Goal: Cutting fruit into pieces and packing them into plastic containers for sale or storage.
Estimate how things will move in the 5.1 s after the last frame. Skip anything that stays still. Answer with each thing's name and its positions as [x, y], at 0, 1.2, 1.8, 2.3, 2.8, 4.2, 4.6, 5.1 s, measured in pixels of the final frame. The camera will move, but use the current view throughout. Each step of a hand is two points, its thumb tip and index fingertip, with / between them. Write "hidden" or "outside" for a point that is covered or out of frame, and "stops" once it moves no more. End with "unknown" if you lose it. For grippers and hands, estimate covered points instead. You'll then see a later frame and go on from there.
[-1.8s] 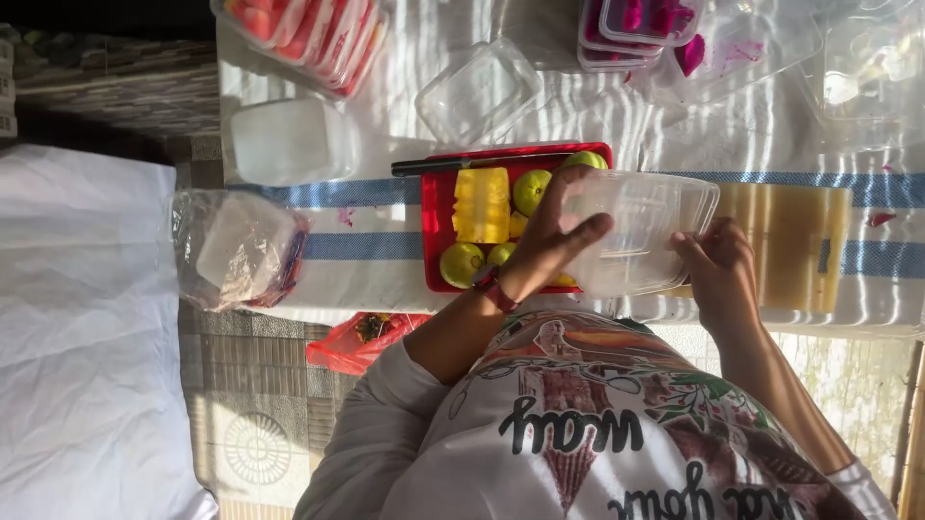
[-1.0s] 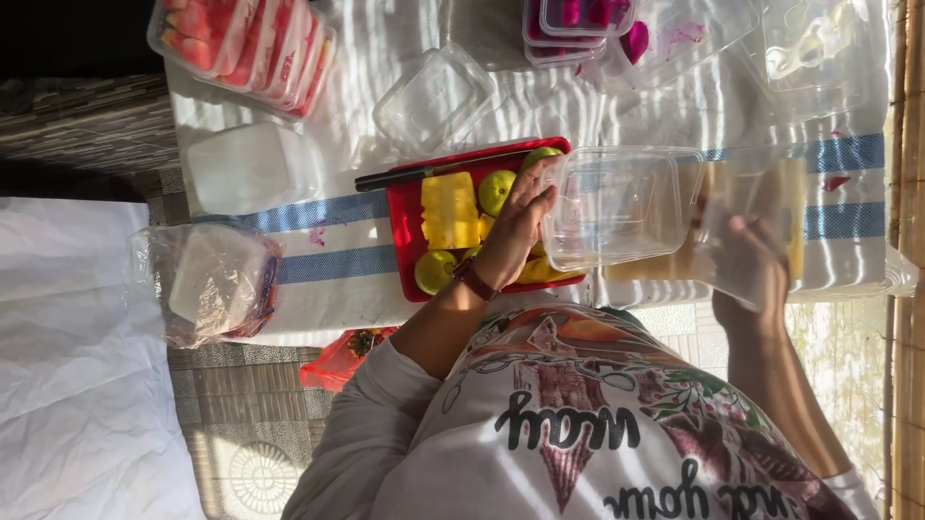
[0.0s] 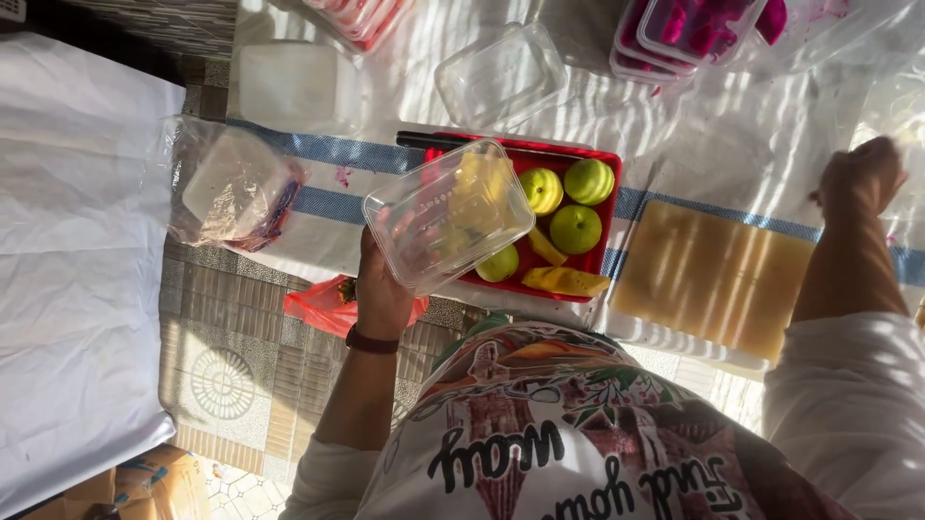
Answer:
clear plastic container: [448, 217] [676, 185] [532, 80] [504, 86] stops
clear plastic container: [451, 214] [686, 190] [648, 153] [602, 122] stops
black-handled kitchen knife: [491, 147] [491, 147] [491, 147] [479, 151] [369, 142] [708, 427] stops
left hand: [383, 234]/[387, 209] [616, 168]/[629, 147] [466, 93]/[472, 70] [430, 150]/[436, 140] [314, 162]/[316, 147] [510, 202]/[522, 188] [513, 230]/[532, 235] [531, 241]/[531, 232]
right hand: [857, 172]/[844, 164] [703, 214]/[694, 222] [690, 176]/[697, 175] [644, 150]/[686, 124] [614, 227]/[619, 217] [642, 437]/[680, 431] [636, 434]/[672, 426] [635, 431]/[670, 426]

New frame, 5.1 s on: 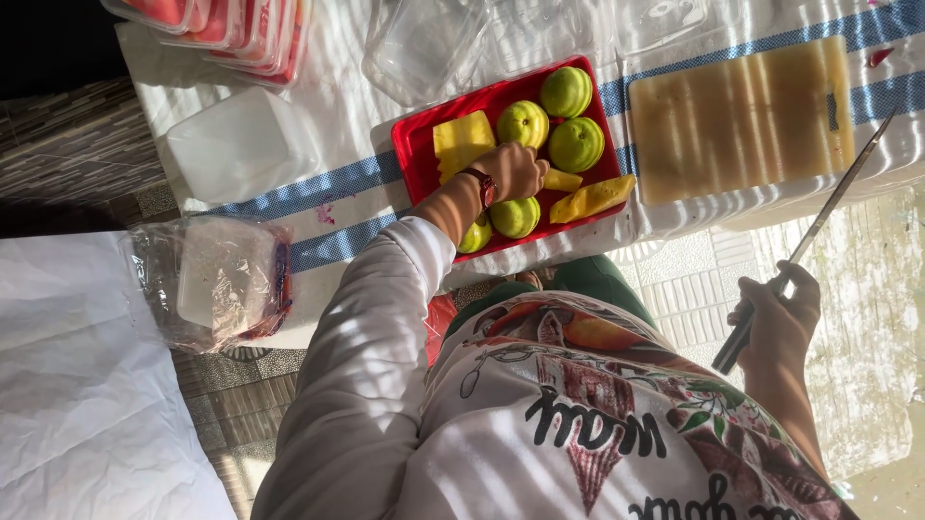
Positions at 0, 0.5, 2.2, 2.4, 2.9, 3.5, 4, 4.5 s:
clear plastic container: [676, 23] [676, 23] [676, 23] [676, 23] [676, 23] [676, 23] outside [683, 3]
black-handled kitchen knife: [807, 241] [779, 220] [895, 111] [923, 103] [924, 83] outside [714, 12] [726, 12]
long pineapple wedge: [593, 199] [593, 199] [603, 197] [625, 171] [682, 111] [632, 135] [640, 156] [636, 154]
left hand: [534, 176]/[528, 169] [364, 148]/[339, 131] [620, 198]/[593, 205] [665, 185]/[620, 136] [685, 88]/[710, 80] [621, 113]/[642, 117] [648, 122]/[652, 143] [646, 120]/[635, 138]
right hand: [744, 286]/[776, 263] [729, 264]/[756, 238] [849, 177]/[875, 142] [874, 166]/[900, 133] [893, 151]/[902, 109] [750, 45]/[760, 18] [721, 61]/[729, 23] [735, 70]/[716, 45]

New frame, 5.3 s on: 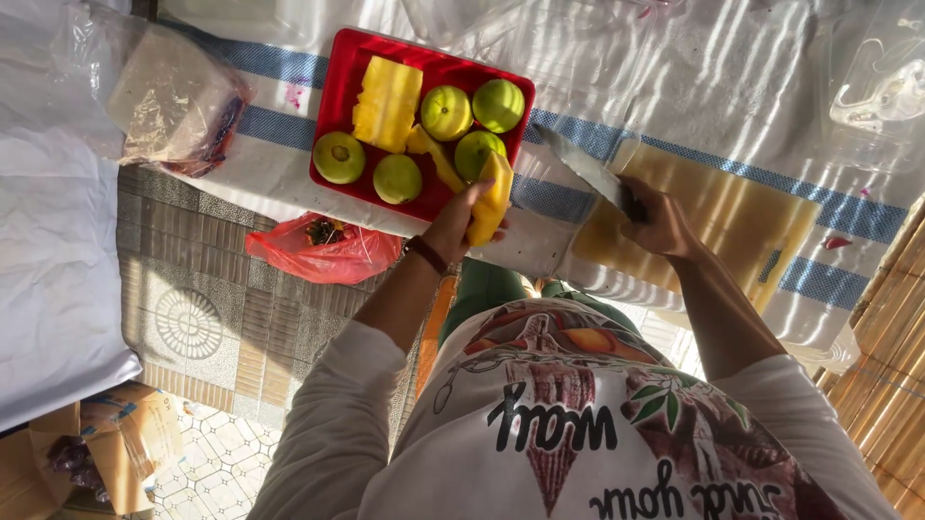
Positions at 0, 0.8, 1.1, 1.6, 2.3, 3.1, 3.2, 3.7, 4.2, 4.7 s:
black-handled kitchen knife: [604, 182] [651, 230] [649, 244] [624, 226] [613, 224] [630, 234] [629, 234] [644, 221] [642, 247] [618, 233]
long pineapple wedge: [490, 198] [557, 190] [552, 184] [564, 181] [552, 178] [549, 198] [549, 198] [540, 193] [546, 185] [557, 187]
left hand: [502, 178]/[503, 191] [574, 205]/[555, 177] [565, 201]/[548, 175] [565, 199]/[550, 172] [555, 196]/[539, 168] [570, 188]/[563, 174] [573, 188]/[565, 175] [562, 188]/[550, 176] [565, 187]/[545, 171] [575, 195]/[549, 181]
right hand: [621, 229]/[616, 183] [669, 263]/[671, 252] [663, 270]/[666, 263] [636, 253]/[639, 254] [630, 252]/[635, 256] [643, 261]/[648, 263] [641, 262]/[648, 264] [654, 252]/[658, 252] [651, 269]/[656, 264] [627, 258]/[628, 256]

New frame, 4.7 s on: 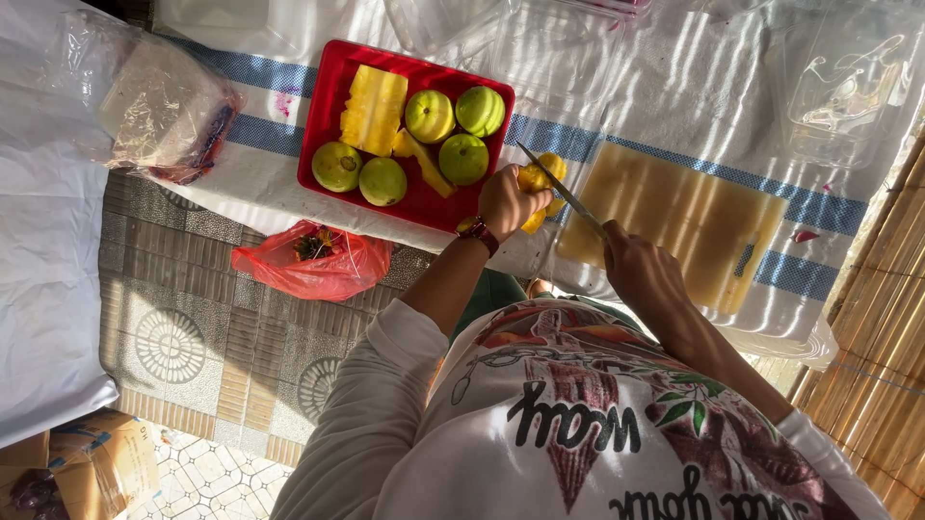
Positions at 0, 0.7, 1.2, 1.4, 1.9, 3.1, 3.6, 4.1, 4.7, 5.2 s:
black-handled kitchen knife: [596, 227] [592, 228] [619, 218] [621, 233] [609, 238] [588, 226] [589, 227] [590, 227] [606, 228] [620, 233]
left hand: [555, 194]/[530, 183] [554, 188]/[536, 184] [542, 185]/[522, 173] [542, 186]/[522, 175] [547, 185]/[532, 171] [544, 194]/[536, 188] [550, 199]/[541, 192] [547, 198]/[538, 190] [557, 197]/[545, 180] [556, 187]/[533, 160]
right hand: [605, 250]/[607, 249] [604, 251]/[607, 252] [631, 246]/[638, 244] [630, 255]/[636, 249] [619, 262]/[624, 258] [594, 249]/[600, 247] [598, 247]/[601, 244] [601, 248]/[595, 234] [618, 249]/[623, 242] [631, 258]/[633, 250]

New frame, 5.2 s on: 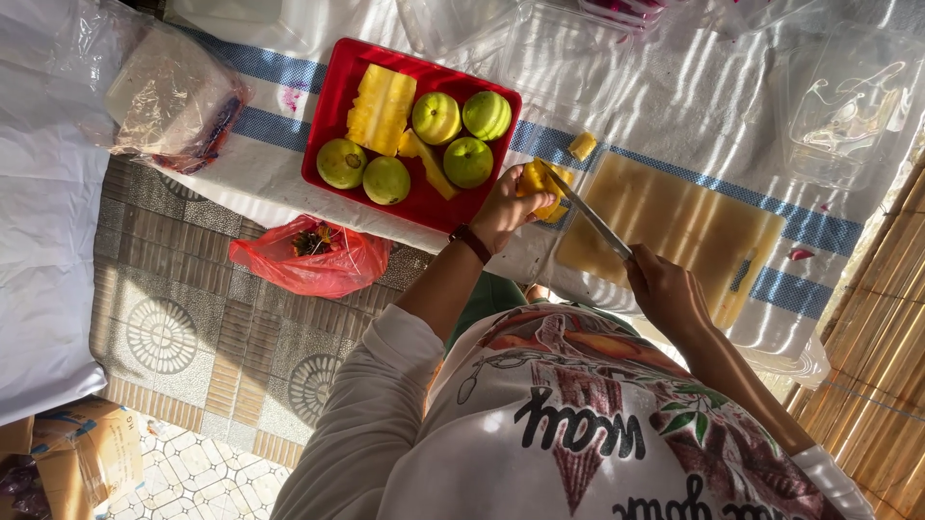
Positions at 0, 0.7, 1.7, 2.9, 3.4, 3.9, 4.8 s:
black-handled kitchen knife: [617, 243] [607, 246] [582, 240] [578, 240] [580, 239] [615, 223] [614, 251]
long pineapple wedge: [538, 185] [534, 182] [527, 204] [525, 208] [529, 204] [536, 192] [537, 178]
left hand: [556, 195]/[535, 167] [551, 196]/[537, 181] [548, 215]/[537, 204] [546, 216]/[531, 205] [552, 218]/[534, 207] [545, 207]/[544, 175] [544, 186]/[536, 157]
right hand: [627, 268]/[630, 261] [621, 270]/[620, 262] [598, 267]/[592, 255] [598, 260]/[590, 249] [595, 258]/[588, 247] [615, 248]/[622, 239] [623, 273]/[624, 259]

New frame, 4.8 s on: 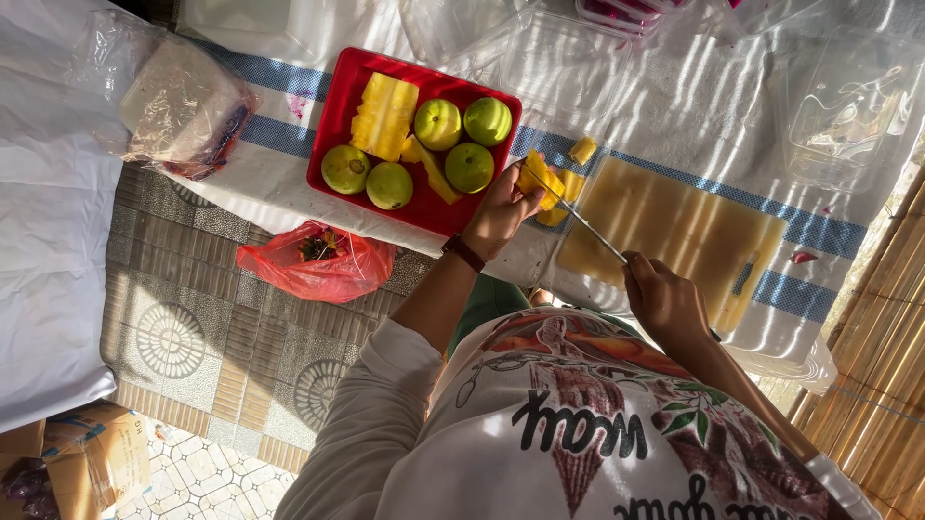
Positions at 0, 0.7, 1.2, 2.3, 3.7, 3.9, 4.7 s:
black-handled kitchen knife: [614, 251] [586, 239] [626, 221] [645, 253] [612, 224] [601, 219] [590, 248]
long pineapple wedge: [538, 179] [537, 197] [520, 201] hidden hidden hidden hidden
thin pineapple strip: [435, 172] [435, 172] [435, 172] [435, 172] [446, 184] [444, 185] [431, 140]
left hand: [545, 188]/[537, 158] [545, 200]/[544, 186] [530, 200]/[533, 183] [537, 177]/[532, 171] [447, 166]/[448, 159] [439, 155]/[441, 164] [437, 164]/[432, 146]
right hand: [624, 274]/[624, 260] [597, 262]/[600, 259] [623, 244]/[629, 245] [643, 275]/[647, 283] [615, 254]/[617, 268] [599, 252]/[600, 266] [582, 273]/[577, 288]

